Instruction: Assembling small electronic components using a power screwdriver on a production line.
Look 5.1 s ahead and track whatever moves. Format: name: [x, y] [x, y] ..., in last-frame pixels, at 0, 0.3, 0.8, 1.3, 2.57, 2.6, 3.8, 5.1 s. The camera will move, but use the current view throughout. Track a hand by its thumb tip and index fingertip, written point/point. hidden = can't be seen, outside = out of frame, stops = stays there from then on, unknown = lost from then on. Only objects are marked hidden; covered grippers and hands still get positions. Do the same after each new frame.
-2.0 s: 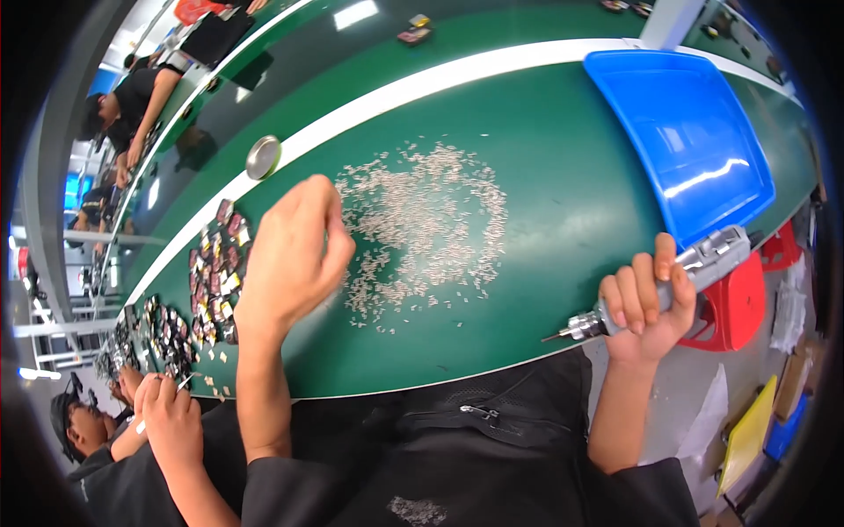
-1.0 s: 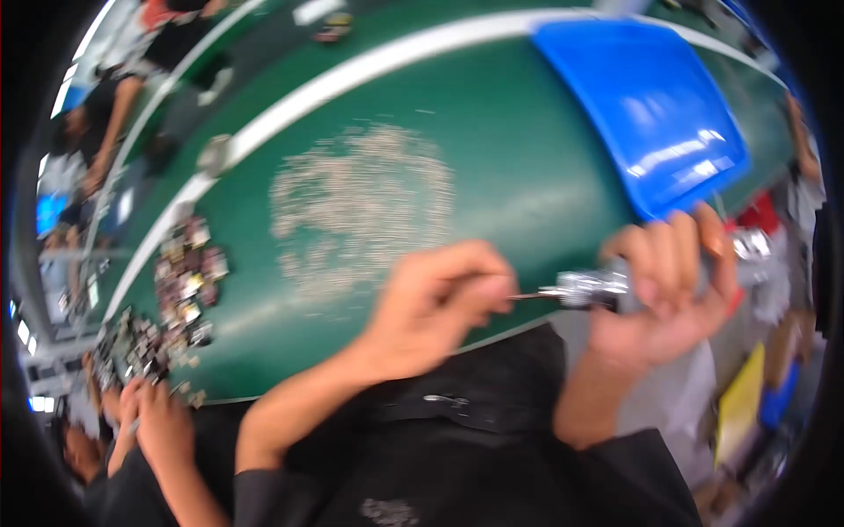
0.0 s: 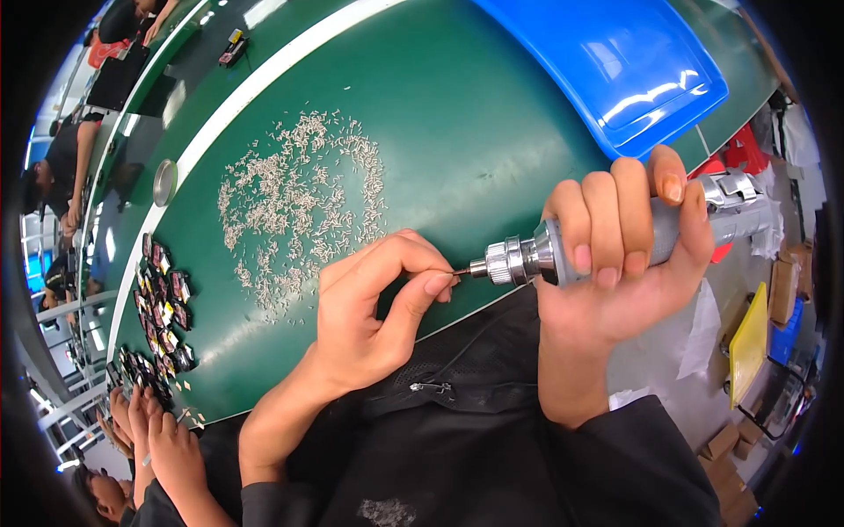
gray electric screwdriver: [620, 238] [636, 219] [648, 224] [656, 246] [601, 205] [602, 205] [570, 302] [613, 212]
small black and red electronic module: [233, 49] [233, 49] [233, 49] [233, 49] [201, 97] [201, 95] [481, 254] [485, 269]
tiny silver screw: [454, 274] [460, 261] [470, 263] [464, 284] [454, 276] [455, 276] [429, 378] [486, 247]
left hand: [441, 269]/[443, 271] [346, 212]/[374, 180] [466, 272]/[458, 251] [461, 283]/[468, 271] [204, 106]/[187, 100] [203, 106]/[188, 98] [450, 267]/[463, 230] [443, 299]/[463, 258]
right hand: [707, 191]/[681, 201] [705, 173]/[684, 183] [726, 182]/[705, 186] [743, 207]/[720, 214] [611, 162]/[601, 177] [613, 164]/[603, 178] [564, 293]/[552, 302] [710, 149]/[642, 171]

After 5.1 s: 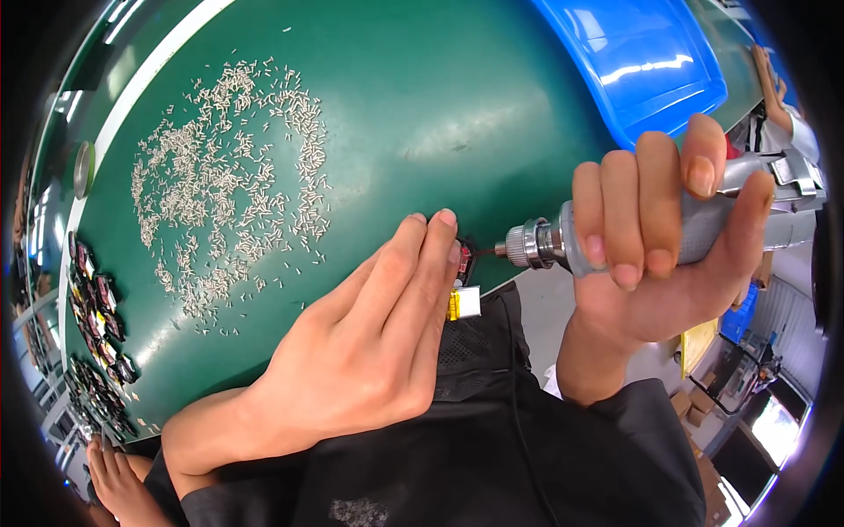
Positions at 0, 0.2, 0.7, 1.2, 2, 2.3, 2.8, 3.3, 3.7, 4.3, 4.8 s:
gray electric screwdriver: [653, 229] [653, 230] [664, 239] [700, 255] [612, 182] [617, 188] [612, 191] [623, 296] [585, 336] [627, 319] [632, 202]
small black and red electronic module: [464, 270] [457, 267] [455, 280] [452, 317] [99, 299] hidden hidden hidden hidden hidden hidden
tiny silver screw: hidden hidden hidden hidden hidden hidden hidden [337, 362] [345, 394] [407, 358] [448, 263]
left hand: [405, 298]/[431, 250] [406, 296]/[433, 248] [408, 299]/[434, 253] [422, 316]/[432, 259] [106, 276]/[89, 264] [139, 221]/[136, 212] [111, 258]/[113, 264] [333, 367]/[328, 362] [329, 396]/[362, 389] [388, 354]/[387, 352] [152, 25]/[142, 29]
right hand: [769, 187]/[711, 197] [776, 187]/[718, 199] [749, 200]/[679, 228] [751, 285]/[712, 235] [624, 139]/[608, 158] [638, 154]/[617, 172] [644, 146]/[623, 158] [791, 246]/[763, 257] [769, 300]/[737, 314] [770, 264]/[740, 292] [655, 156]/[640, 161]

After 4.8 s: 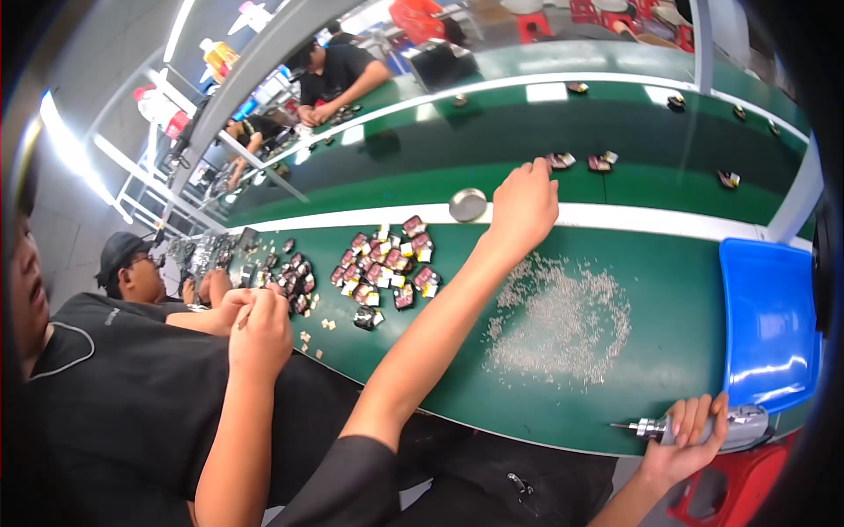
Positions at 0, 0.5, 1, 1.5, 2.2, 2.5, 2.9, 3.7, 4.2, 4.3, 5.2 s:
gray electric screwdriver: [703, 428] [693, 420] [679, 461] [659, 462] [660, 457] [660, 458] [660, 458] [710, 426] [694, 418] [691, 414] [698, 407]
small black and red electronic module: [561, 161] [527, 163] [644, 408] [641, 417] [637, 420] [634, 423] [633, 424] [628, 424] [627, 426] [629, 423] hidden
tiny silver screw: [612, 424] [601, 424] [595, 463] hidden hidden hidden hidden [642, 414] hidden hidden hidden
left hand: [553, 184]/[542, 175] [524, 170]/[524, 156] [607, 416]/[646, 393] [616, 414]/[637, 399] [614, 419]/[638, 411] [608, 421]/[629, 407] [603, 424]/[627, 408] [595, 430]/[624, 411] [594, 434]/[623, 414] [594, 433]/[624, 412] [437, 244]/[435, 224]
right hand: [724, 407]/[716, 408] [707, 405]/[694, 411] [682, 454]/[671, 458] [650, 450]/[639, 452] [644, 446]/[638, 447] [645, 445]/[637, 448] [650, 445]/[639, 447] [756, 402]/[727, 404] [737, 389]/[706, 407] [722, 398]/[695, 413] [718, 392]/[704, 396]

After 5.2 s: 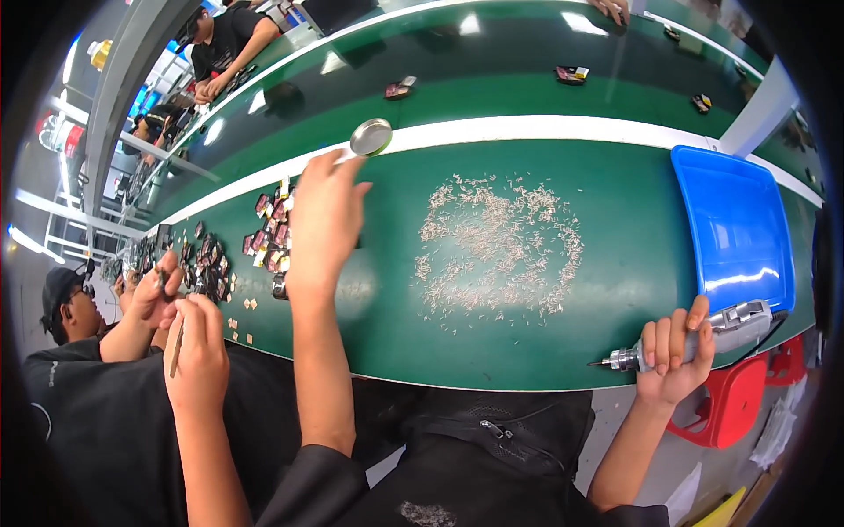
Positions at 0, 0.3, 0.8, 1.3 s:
gray electric screwdriver: [690, 340] [690, 345] [692, 344] [699, 363]
left hand: [362, 180]/[357, 157] [432, 194]/[434, 183] [432, 190]/[431, 185] [575, 315]/[589, 310]
right hand: [710, 323]/[695, 328] [707, 323]/[695, 331] [709, 322]/[696, 328] [723, 342]/[709, 349]

